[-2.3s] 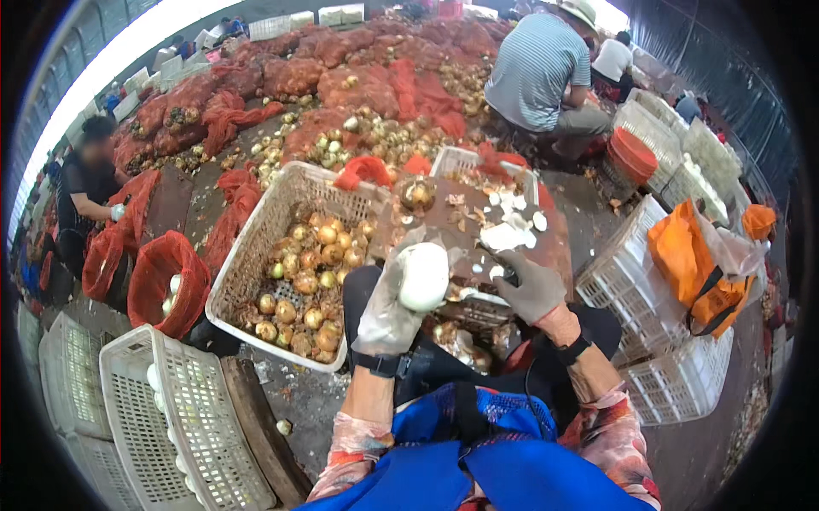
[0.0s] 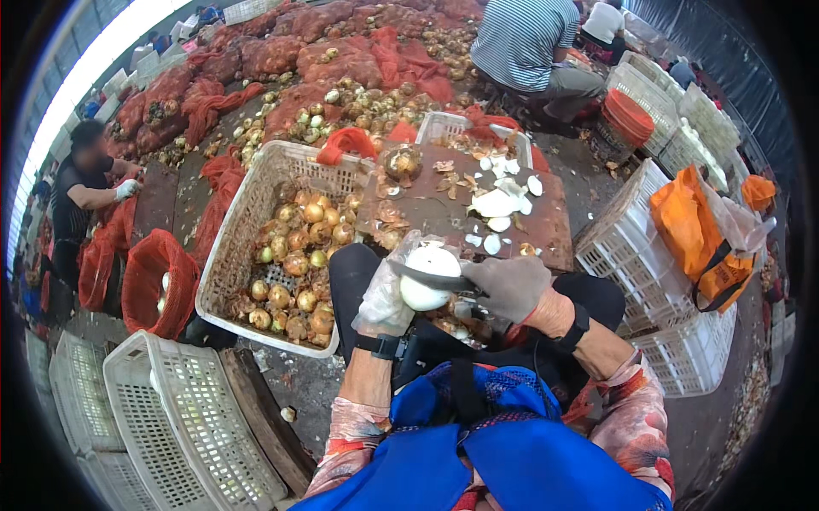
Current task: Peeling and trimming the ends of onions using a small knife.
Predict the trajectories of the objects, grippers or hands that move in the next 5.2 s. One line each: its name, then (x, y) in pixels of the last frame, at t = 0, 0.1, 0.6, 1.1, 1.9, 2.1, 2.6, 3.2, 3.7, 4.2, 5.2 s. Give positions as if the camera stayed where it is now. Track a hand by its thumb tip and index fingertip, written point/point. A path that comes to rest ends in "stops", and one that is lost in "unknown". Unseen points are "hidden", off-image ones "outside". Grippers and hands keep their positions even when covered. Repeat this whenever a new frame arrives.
peeled white onion: (429, 277) (424, 278) (417, 273) (408, 274) (240, 288) (152, 282) hidden hidden hidden hidden hidden
small dark knife: (442, 281) (474, 241) (429, 288) (480, 227) (467, 244) (465, 246) (465, 213) (475, 201) (448, 168) (470, 211) (464, 220)
unpeeled brown onion: (403, 165) (403, 165) (403, 165) (403, 165) (403, 165) (403, 165) (403, 165) (399, 169) (425, 182) (436, 200) (441, 202)
pile of white onion trimmings: (500, 202) (500, 202) (500, 202) (500, 202) (500, 202) (500, 202) (500, 202) (490, 176) hidden hidden hidden
left hand: (403, 239)/(433, 242) (402, 239)/(431, 243) (388, 240)/(421, 237) (388, 241)/(422, 241) (216, 287)/(242, 268) (163, 276)/(183, 259) (314, 177)/(324, 176) (391, 148)/(393, 153) (419, 165)/(421, 162) (433, 178)/(431, 176) (441, 184)/(428, 181)
right hand: (484, 286)/(480, 271) (493, 267)/(493, 256) (467, 298)/(463, 282) (502, 247)/(502, 241) (472, 280)/(476, 266) (473, 282)/(480, 267) (462, 239)/(467, 244) (479, 207)/(481, 212) (442, 179)/(443, 185) (480, 225)/(478, 233) (476, 245)/(472, 242)

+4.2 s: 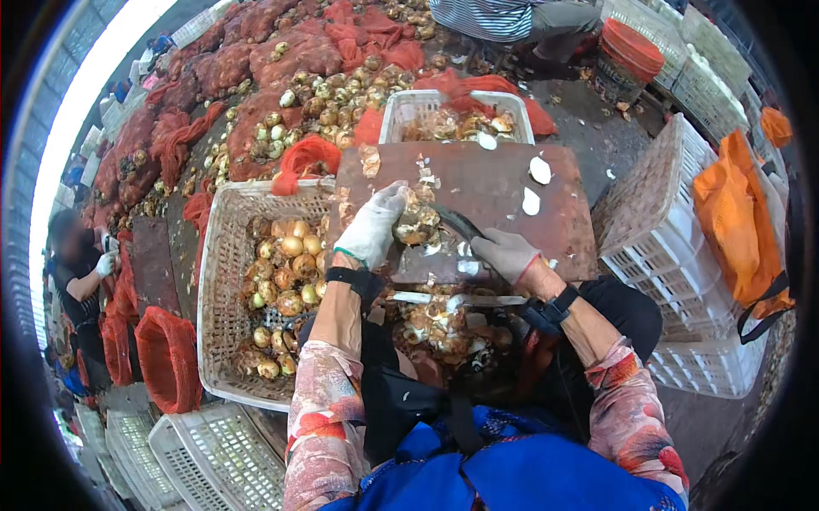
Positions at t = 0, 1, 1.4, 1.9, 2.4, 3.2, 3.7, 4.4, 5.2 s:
small dark knife: (461, 225) (454, 239) (440, 242) (450, 247) (440, 255) (433, 237) (436, 239) (418, 236) (427, 251)
left hand: (404, 195)/(405, 185) (414, 204)/(401, 195) (406, 200)/(403, 193) (413, 207)/(404, 199) (406, 209)/(404, 199) (407, 185)/(407, 190) (403, 190)/(402, 192) (410, 192)/(402, 186) (385, 201)/(388, 185)
right hand: (474, 244)/(476, 249) (474, 269)/(470, 263) (453, 274)/(448, 269) (473, 270)/(472, 262) (452, 272)/(451, 264) (448, 254)/(449, 249) (459, 249)/(463, 246) (438, 251)/(441, 247) (449, 263)/(445, 259)

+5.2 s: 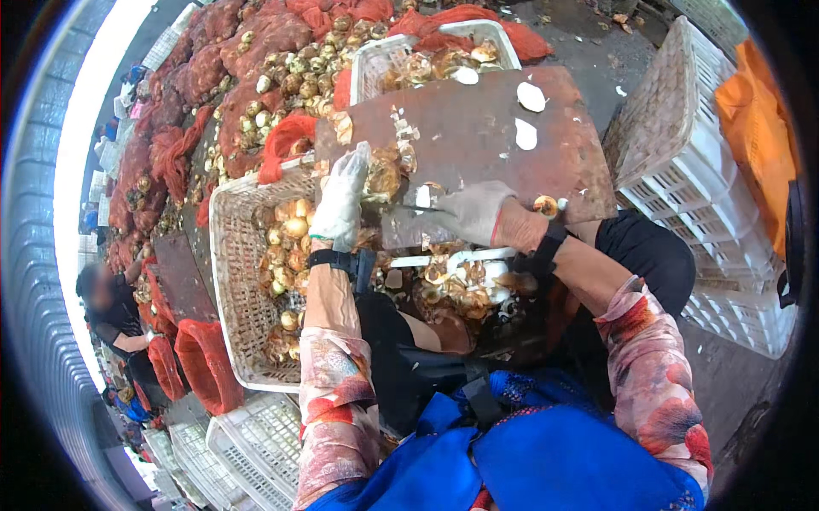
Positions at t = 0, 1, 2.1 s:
small dark knife: (417, 208) (398, 198) (430, 202)
unpeeled brown onion: (383, 176) (384, 175) (387, 206)
left hand: (361, 166)/(364, 146) (373, 168)/(373, 149) (371, 169)/(373, 162)
right hand: (442, 217)/(441, 213) (418, 209)/(423, 204) (441, 225)/(447, 213)

